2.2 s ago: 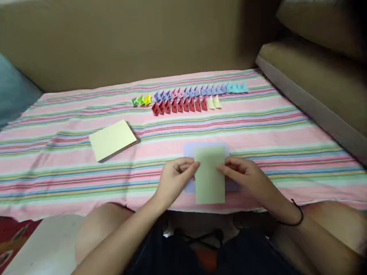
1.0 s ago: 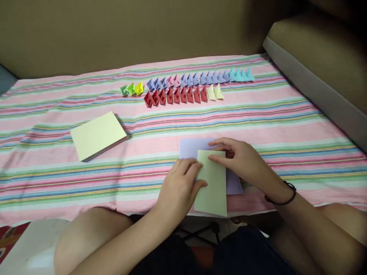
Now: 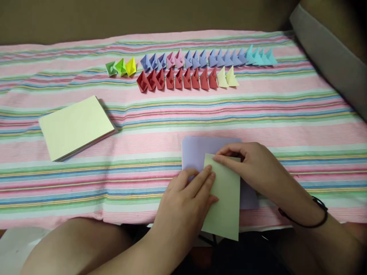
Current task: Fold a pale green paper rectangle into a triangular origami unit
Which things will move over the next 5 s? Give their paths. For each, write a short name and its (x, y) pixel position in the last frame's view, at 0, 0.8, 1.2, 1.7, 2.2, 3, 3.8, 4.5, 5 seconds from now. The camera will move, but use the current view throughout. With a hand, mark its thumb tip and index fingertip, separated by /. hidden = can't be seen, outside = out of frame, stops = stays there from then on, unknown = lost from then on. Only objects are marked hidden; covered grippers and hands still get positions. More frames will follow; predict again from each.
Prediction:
pale green paper sheet: (221, 196) (220, 195) (220, 194) (219, 195) (218, 192) (218, 189) stops
left hand: (216, 194)/(217, 174) (216, 195)/(216, 174) (214, 193)/(215, 171) (212, 191)/(213, 171) (211, 189)/(209, 176) stops
right hand: (215, 156)/(214, 161) (216, 155)/(213, 162) (217, 154)/(214, 160) (225, 155)/(221, 152) (237, 206)/(227, 195) (237, 206)/(233, 195) (238, 201)/(232, 190) (235, 197)/(232, 178) (234, 194)/(231, 173)

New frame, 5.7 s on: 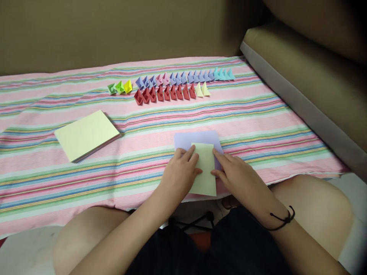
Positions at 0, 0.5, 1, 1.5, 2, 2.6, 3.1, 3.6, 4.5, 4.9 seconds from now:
pale green paper sheet: (203, 168) (203, 168) (203, 168) (203, 168) (203, 168) (203, 163) (199, 153) (190, 146) (198, 148) (194, 146)
left hand: (198, 169)/(197, 160) (198, 169)/(196, 160) (198, 169)/(197, 160) (200, 170)/(196, 159) (182, 158)/(198, 156) (186, 156)/(200, 155) (190, 149)/(183, 163) (182, 141)/(180, 152) (191, 149)/(189, 147) (188, 147)/(186, 154)
right hand: (214, 169)/(213, 150) (214, 169)/(213, 147) (219, 150)/(214, 149) (214, 156)/(210, 148) (214, 171)/(208, 148) (220, 170)/(210, 173) (208, 142)/(212, 139) (202, 145)/(198, 140) (206, 150)/(208, 131) (206, 148)/(207, 136)

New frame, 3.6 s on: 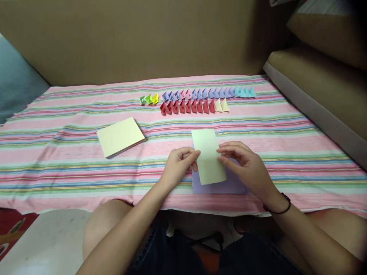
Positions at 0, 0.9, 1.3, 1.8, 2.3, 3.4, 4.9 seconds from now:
pale green paper sheet: (209, 156) (216, 158) (213, 156) (219, 161) (219, 150) (219, 165) (211, 161)
left hand: (202, 151)/(199, 161) (210, 158)/(207, 157) (207, 156)/(204, 163) (210, 157)/(207, 161) (197, 148)/(191, 154) (196, 173)/(199, 178) (213, 176)/(216, 162)
right hand: (221, 156)/(217, 151) (224, 161)/(227, 144) (224, 160)/(226, 148) (226, 163)/(221, 155) (241, 154)/(241, 138) (242, 172)/(237, 177) (223, 173)/(217, 162)

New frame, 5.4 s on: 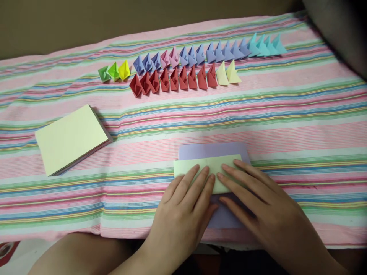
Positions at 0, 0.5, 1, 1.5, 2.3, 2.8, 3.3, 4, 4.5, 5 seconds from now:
left hand: (214, 202)/(217, 178) (212, 199)/(217, 176) (212, 200)/(217, 176) (213, 201)/(216, 176) (210, 189)/(215, 177) (207, 170)/(209, 173) (212, 185)/(211, 172) (212, 179)/(212, 173) (210, 186)/(212, 172) (205, 183)/(213, 172)
right hand: (228, 197)/(218, 178) (227, 195)/(219, 175) (226, 195)/(219, 175) (226, 195)/(218, 175) (223, 196)/(216, 175) (227, 191)/(215, 179) (228, 190)/(216, 177) (227, 191)/(217, 179) (242, 216)/(222, 186) (220, 220)/(206, 193)

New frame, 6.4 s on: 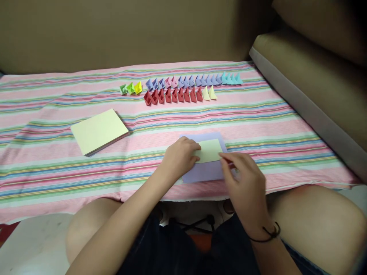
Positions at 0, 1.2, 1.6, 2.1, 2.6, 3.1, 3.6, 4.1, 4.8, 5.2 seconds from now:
pale green paper sheet: (201, 152) (201, 153) (200, 153) (201, 151) (202, 152) (202, 152) (200, 153) (201, 152) (207, 151) (215, 133)
left hand: (196, 158)/(201, 152) (180, 153)/(200, 150) (180, 152)/(200, 148) (167, 137)/(176, 133) (171, 141)/(181, 141) (173, 141)/(181, 141) (183, 152)/(179, 149) (176, 147)/(179, 148) (189, 152)/(185, 153) (197, 146)/(195, 129)
right hand: (225, 162)/(217, 155) (183, 163)/(198, 156) (197, 163)/(196, 158) (206, 166)/(198, 164) (203, 161)/(200, 156) (195, 168)/(203, 148) (203, 160)/(211, 138) (215, 148)/(217, 140) (218, 145)/(222, 141) (234, 131)/(235, 129)

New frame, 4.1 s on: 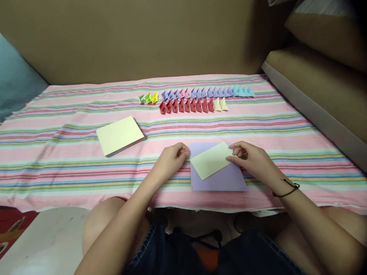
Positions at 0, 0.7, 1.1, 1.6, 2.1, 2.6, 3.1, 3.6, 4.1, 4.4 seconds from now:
pale green paper sheet: (212, 160) (218, 160) (227, 142) (223, 150) (220, 155) (221, 162) (221, 159) (221, 159) (222, 155) (223, 152)
left hand: (188, 153)/(191, 155) (200, 159)/(196, 159) (210, 154)/(208, 137) (206, 150)/(197, 162) (201, 146)/(200, 147) (206, 155)/(202, 148) (212, 162)/(215, 159) (213, 161)/(218, 161) (212, 161)/(224, 158) (201, 155)/(211, 152)
right hand: (226, 157)/(229, 150) (230, 154)/(233, 150) (246, 141)/(248, 139) (252, 139)/(245, 144) (234, 158)/(228, 150) (237, 155)/(233, 151) (230, 162)/(225, 158) (234, 163)/(227, 161) (234, 163)/(226, 158) (244, 160)/(237, 155)

